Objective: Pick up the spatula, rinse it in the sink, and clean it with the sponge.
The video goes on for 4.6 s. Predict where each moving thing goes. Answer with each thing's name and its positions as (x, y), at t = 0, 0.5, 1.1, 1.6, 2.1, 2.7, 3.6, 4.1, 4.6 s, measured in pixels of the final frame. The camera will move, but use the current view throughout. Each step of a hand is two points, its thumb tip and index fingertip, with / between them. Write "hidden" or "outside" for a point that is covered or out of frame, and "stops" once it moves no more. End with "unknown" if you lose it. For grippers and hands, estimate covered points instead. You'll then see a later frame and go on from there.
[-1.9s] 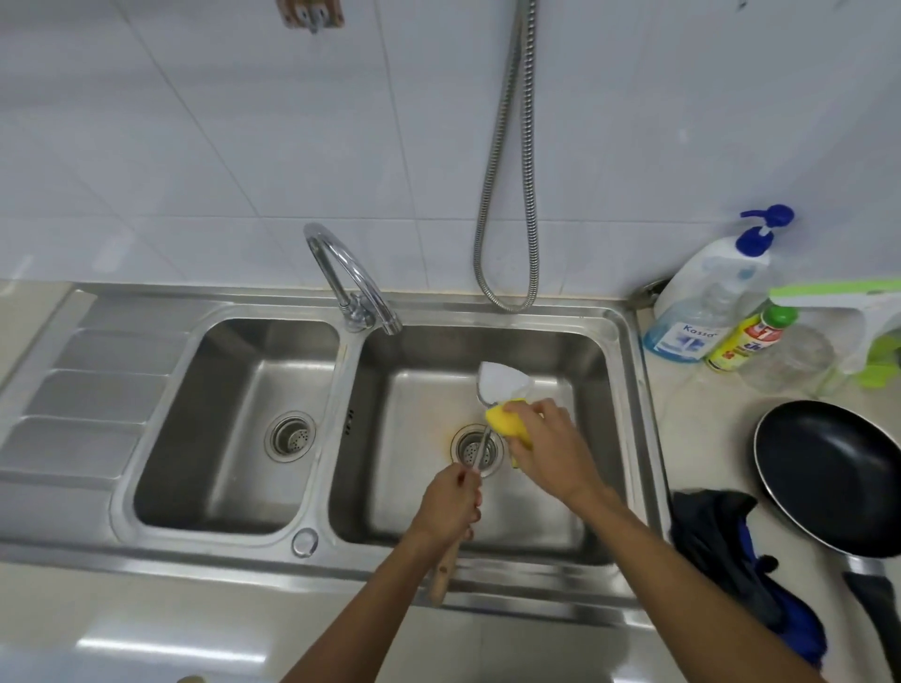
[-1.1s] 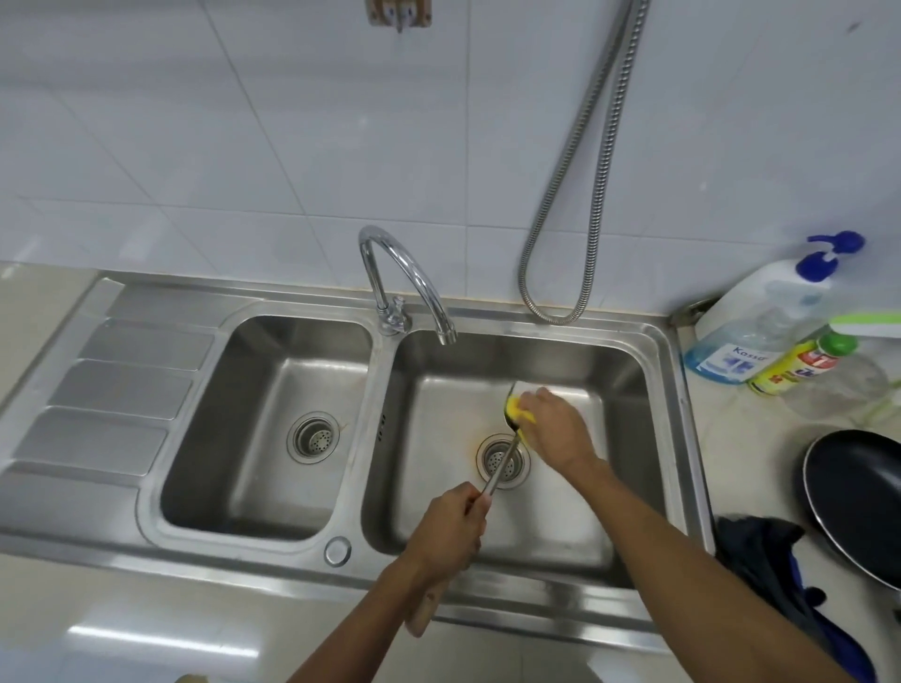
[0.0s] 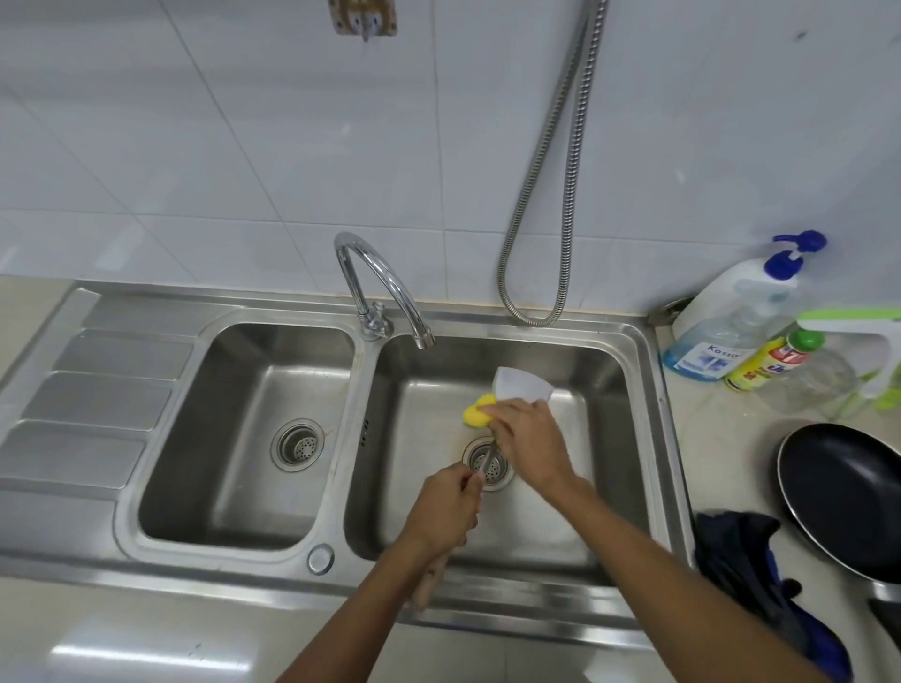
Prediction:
metal spatula with wooden handle: (484, 465) (453, 452) (465, 463) (457, 463) (467, 460) (506, 447) (480, 432) (454, 425) (474, 459)
yellow sponge: (480, 413) (499, 386) (510, 382) (454, 443) (642, 388) (699, 417) stops
left hand: (477, 473)/(481, 493) (454, 467)/(446, 465) (431, 512)/(444, 493) (441, 487)/(447, 471) (463, 482)/(457, 487) (512, 452)/(529, 464) (385, 336)/(380, 313) (386, 383)/(365, 339) (387, 383)/(362, 340)
right hand: (495, 424)/(482, 412) (514, 403)/(505, 386) (512, 389)/(507, 377) (476, 454)/(456, 446) (645, 397)/(648, 384) (545, 441)/(549, 435) (486, 443)/(471, 454) (457, 434)/(445, 439) (479, 468)/(470, 478)

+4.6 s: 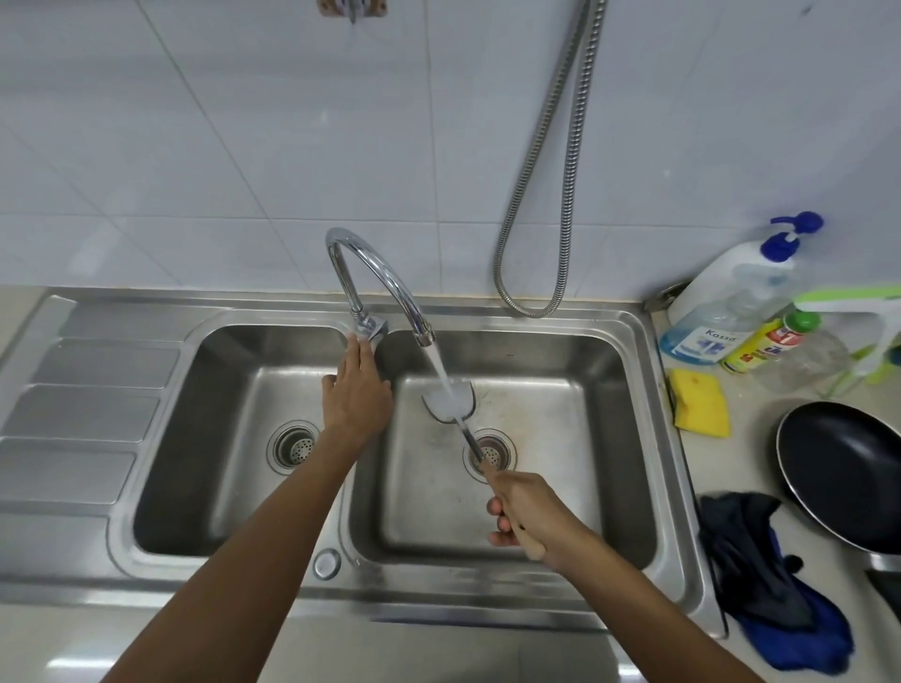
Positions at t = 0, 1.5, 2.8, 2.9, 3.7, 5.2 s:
metal spatula with wooden handle: (480, 456) (520, 493) (522, 468) (519, 470) (536, 487) (501, 508)
dark grey and blue cloth: (767, 580) (767, 580) (767, 580) (767, 580) (679, 505) (531, 388)
left hand: (387, 383)/(358, 339) (410, 336)/(373, 305) (541, 481)/(552, 505) (534, 484)/(547, 494) (547, 509)/(547, 521) (504, 536)/(498, 563)
right hand: (486, 466)/(476, 476) (531, 508)/(523, 514) (546, 503)/(518, 498) (572, 503)/(556, 485) (664, 535)/(663, 493) (547, 388)/(539, 362)

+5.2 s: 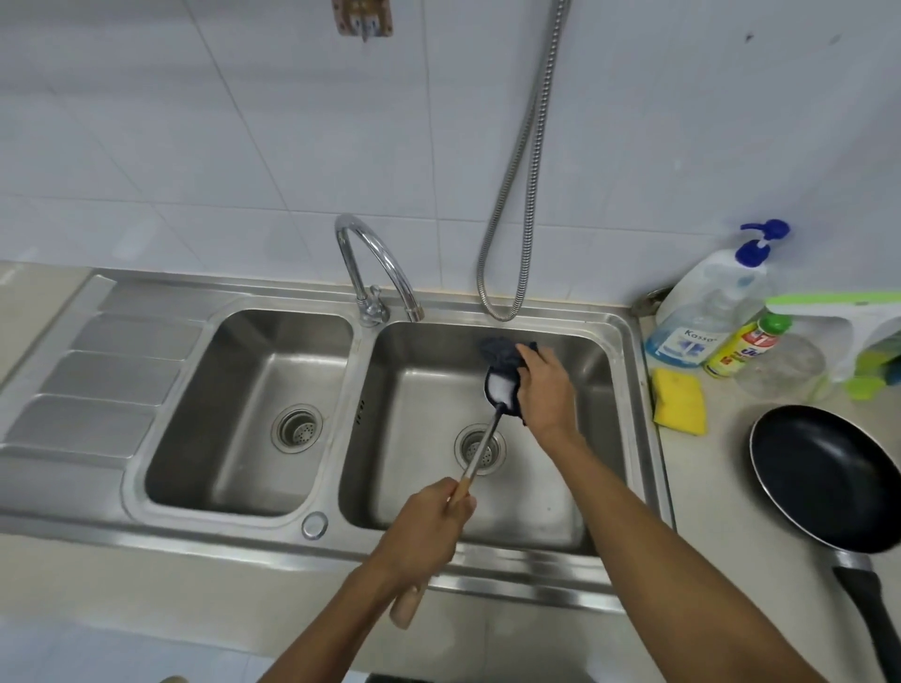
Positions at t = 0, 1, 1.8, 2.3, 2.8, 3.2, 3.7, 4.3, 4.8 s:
metal spatula with wooden handle: (472, 468) (458, 442) (462, 449) (451, 445) (439, 435) (435, 445) (445, 430) (451, 460) (449, 472)
dark grey and blue cloth: (510, 366) (565, 407) (525, 351) (510, 343) (476, 344) (529, 393) (537, 381) (515, 381) (464, 438)
left hand: (473, 493)/(464, 515) (462, 471)/(453, 471) (448, 481)/(438, 484) (440, 472)/(429, 474) (434, 455)/(421, 456) (425, 472)/(413, 476) (444, 457)/(434, 456) (436, 484)/(428, 478) (453, 470)/(460, 479)
right hand: (529, 373)/(524, 350) (567, 411)/(578, 381) (530, 337)/(529, 316) (514, 352)/(510, 328) (482, 348)/(480, 331) (527, 364)/(521, 352) (548, 368)/(557, 346) (520, 357)/(516, 341) (474, 450)/(464, 422)

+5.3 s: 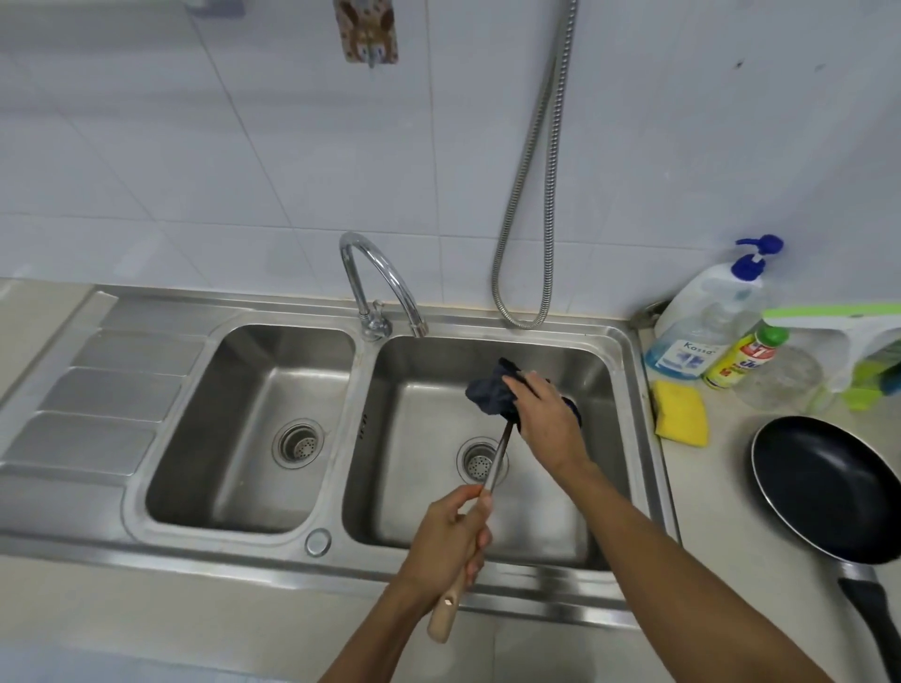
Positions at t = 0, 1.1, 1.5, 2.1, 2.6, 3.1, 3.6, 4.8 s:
metal spatula with wooden handle: (491, 480) (497, 473) (529, 469) (564, 488) (841, 537) outside outside outside
dark grey and blue cloth: (498, 393) (717, 542) (729, 574) (729, 574) (729, 574) (729, 574) hidden hidden
left hand: (491, 494)/(498, 494) (501, 476)/(506, 476) (532, 465)/(519, 456) (574, 493)/(546, 460) (843, 543)/(849, 529) outside outside outside
right hand: (523, 413)/(511, 382) (695, 577)/(712, 539) (537, 541)/(537, 491) (578, 591)/(578, 524) (869, 665)/(863, 589) outside outside outside

